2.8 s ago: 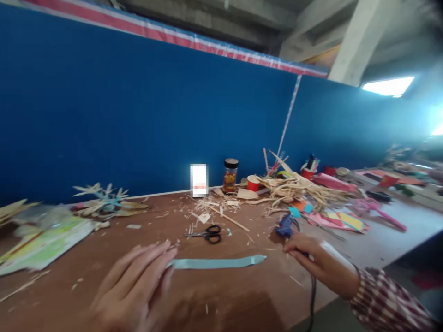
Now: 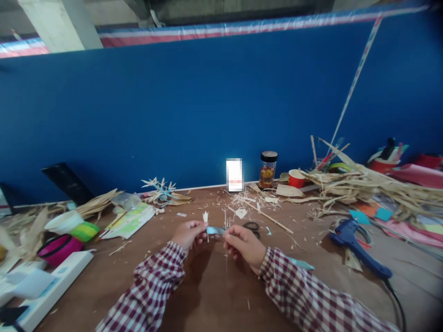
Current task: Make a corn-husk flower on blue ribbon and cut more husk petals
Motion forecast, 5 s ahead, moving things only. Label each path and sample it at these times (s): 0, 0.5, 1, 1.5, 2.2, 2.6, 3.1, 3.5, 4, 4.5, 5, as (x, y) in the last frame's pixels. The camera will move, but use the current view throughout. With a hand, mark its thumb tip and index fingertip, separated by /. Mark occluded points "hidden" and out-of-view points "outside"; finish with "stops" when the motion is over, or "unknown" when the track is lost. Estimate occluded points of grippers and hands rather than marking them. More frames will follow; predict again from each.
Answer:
light blue ribbon: (220, 231) (256, 241) (253, 239) (253, 239) (254, 240) (251, 239) (219, 226) (261, 241) stops
small corn-husk flower: (206, 221) (205, 213) (204, 211) (204, 212) (205, 212) (202, 212) (202, 210) (221, 221) stops
left hand: (208, 224)/(206, 226) (207, 221)/(206, 218) (207, 220)/(205, 218) (207, 220)/(205, 217) (209, 221)/(206, 218) (207, 220)/(204, 217) (203, 217)/(203, 213) (221, 231)/(220, 229) (225, 235)/(222, 227) (225, 237)/(219, 234) (225, 238)/(221, 242)
right hand: (223, 234)/(225, 239) (216, 234)/(216, 239) (214, 236)/(215, 241) (214, 239)/(214, 243) (213, 241)/(213, 245) (214, 237)/(214, 243) (224, 221)/(223, 224) (222, 231)/(222, 234) (223, 231)/(225, 238) stops

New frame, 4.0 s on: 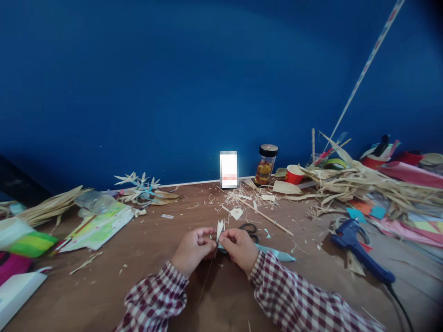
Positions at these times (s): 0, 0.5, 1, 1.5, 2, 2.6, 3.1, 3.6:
light blue ribbon: (263, 249) (263, 249) (263, 250) (263, 250) (263, 250) (254, 250) (251, 249) (258, 252)
small corn-husk flower: (220, 230) (219, 232) (219, 231) (216, 232) (216, 233) (203, 223) (208, 224) (202, 224)
left hand: (221, 244)/(216, 231) (220, 246)/(213, 240) (221, 247)/(216, 251) (219, 248)/(215, 254) (216, 250)/(213, 253) (206, 235)/(205, 234) (209, 234)/(209, 234) (201, 230)/(202, 229)
right hand: (218, 237)/(220, 245) (216, 241)/(220, 247) (216, 241)/(220, 246) (215, 240)/(217, 248) (217, 244)/(216, 249) (212, 249)/(212, 251) (200, 266)/(205, 269) (209, 253)/(210, 256)

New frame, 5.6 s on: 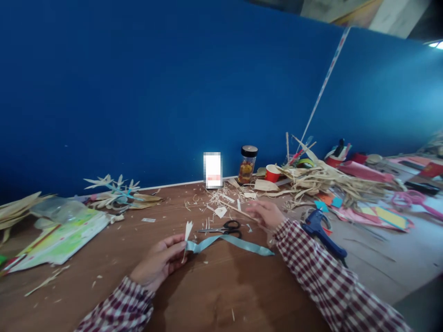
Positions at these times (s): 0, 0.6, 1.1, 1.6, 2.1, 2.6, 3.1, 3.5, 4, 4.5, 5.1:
light blue ribbon: (230, 239) (226, 237) (227, 237) (227, 237) (225, 237) (225, 237) (213, 240) (219, 238) (219, 247) (233, 253) (224, 258)
small corn-husk flower: (188, 234) (184, 236) (186, 235) (187, 236) (184, 236) (177, 246) (163, 251) (164, 251) (162, 251) (175, 261) (176, 265)
blue hot glue gun: (318, 229) (318, 229) (324, 225) (341, 217) (362, 209) (297, 232) (242, 234) (269, 220) (268, 228) (254, 235) (232, 246)
left hand: (189, 244)/(188, 236) (187, 249)/(183, 236) (187, 247)/(184, 236) (190, 245)/(185, 236) (190, 242)/(185, 231) (181, 254)/(178, 241) (168, 259)/(162, 246) (168, 259)/(162, 246) (168, 259)/(160, 246) (182, 270)/(172, 247) (177, 254)/(173, 269)

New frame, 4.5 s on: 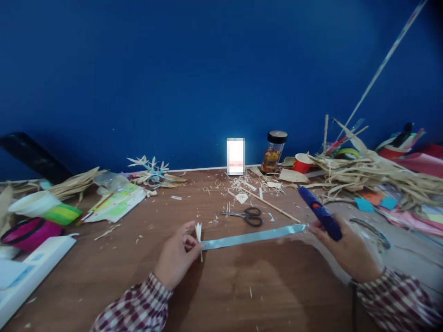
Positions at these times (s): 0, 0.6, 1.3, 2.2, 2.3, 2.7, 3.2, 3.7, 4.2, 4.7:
light blue ribbon: (253, 237) (244, 240) (256, 236) (252, 237) stops
blue hot glue gun: (277, 222) (252, 230) (227, 246) (217, 244) stops
left hand: (204, 242)/(196, 222) (200, 229)/(196, 241) (202, 229)/(196, 234) (202, 231)/(198, 231) stops

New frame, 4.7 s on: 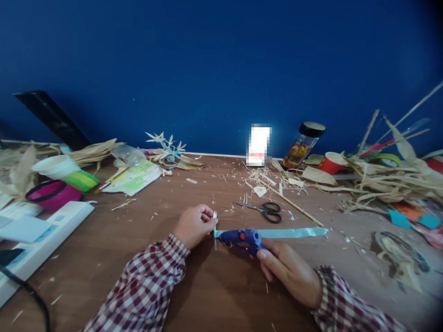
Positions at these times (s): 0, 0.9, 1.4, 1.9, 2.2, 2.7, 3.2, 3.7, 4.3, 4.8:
blue hot glue gun: (244, 240) (248, 237) (247, 235) (247, 234) (243, 236) (243, 236) (245, 236) stops
right hand: (258, 249)/(264, 269) (262, 249)/(267, 270) (260, 245)/(259, 261) (259, 244)/(261, 259) (255, 246)/(258, 260) (255, 246)/(259, 260) (258, 245)/(260, 260) (259, 241)/(259, 257) (255, 242)/(257, 255) (258, 245)/(260, 259)

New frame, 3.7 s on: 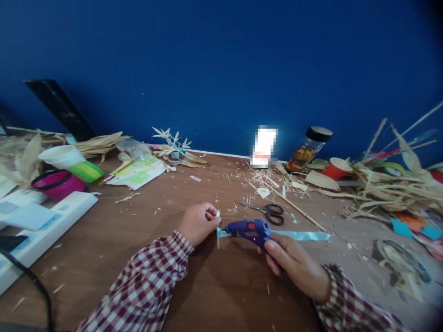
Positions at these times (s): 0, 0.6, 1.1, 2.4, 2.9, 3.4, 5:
light blue ribbon: (276, 235) (275, 234) (275, 235) (294, 237) (291, 236) (275, 235) hidden
blue hot glue gun: (252, 231) (248, 233) (249, 234) (249, 228) (247, 231) (246, 236) (397, 251)
right hand: (264, 242)/(262, 257) (259, 242)/(260, 255) (262, 245)/(263, 259) (262, 237)/(260, 253) (258, 241)/(260, 255) (259, 246)/(260, 259) (412, 270)/(420, 263)

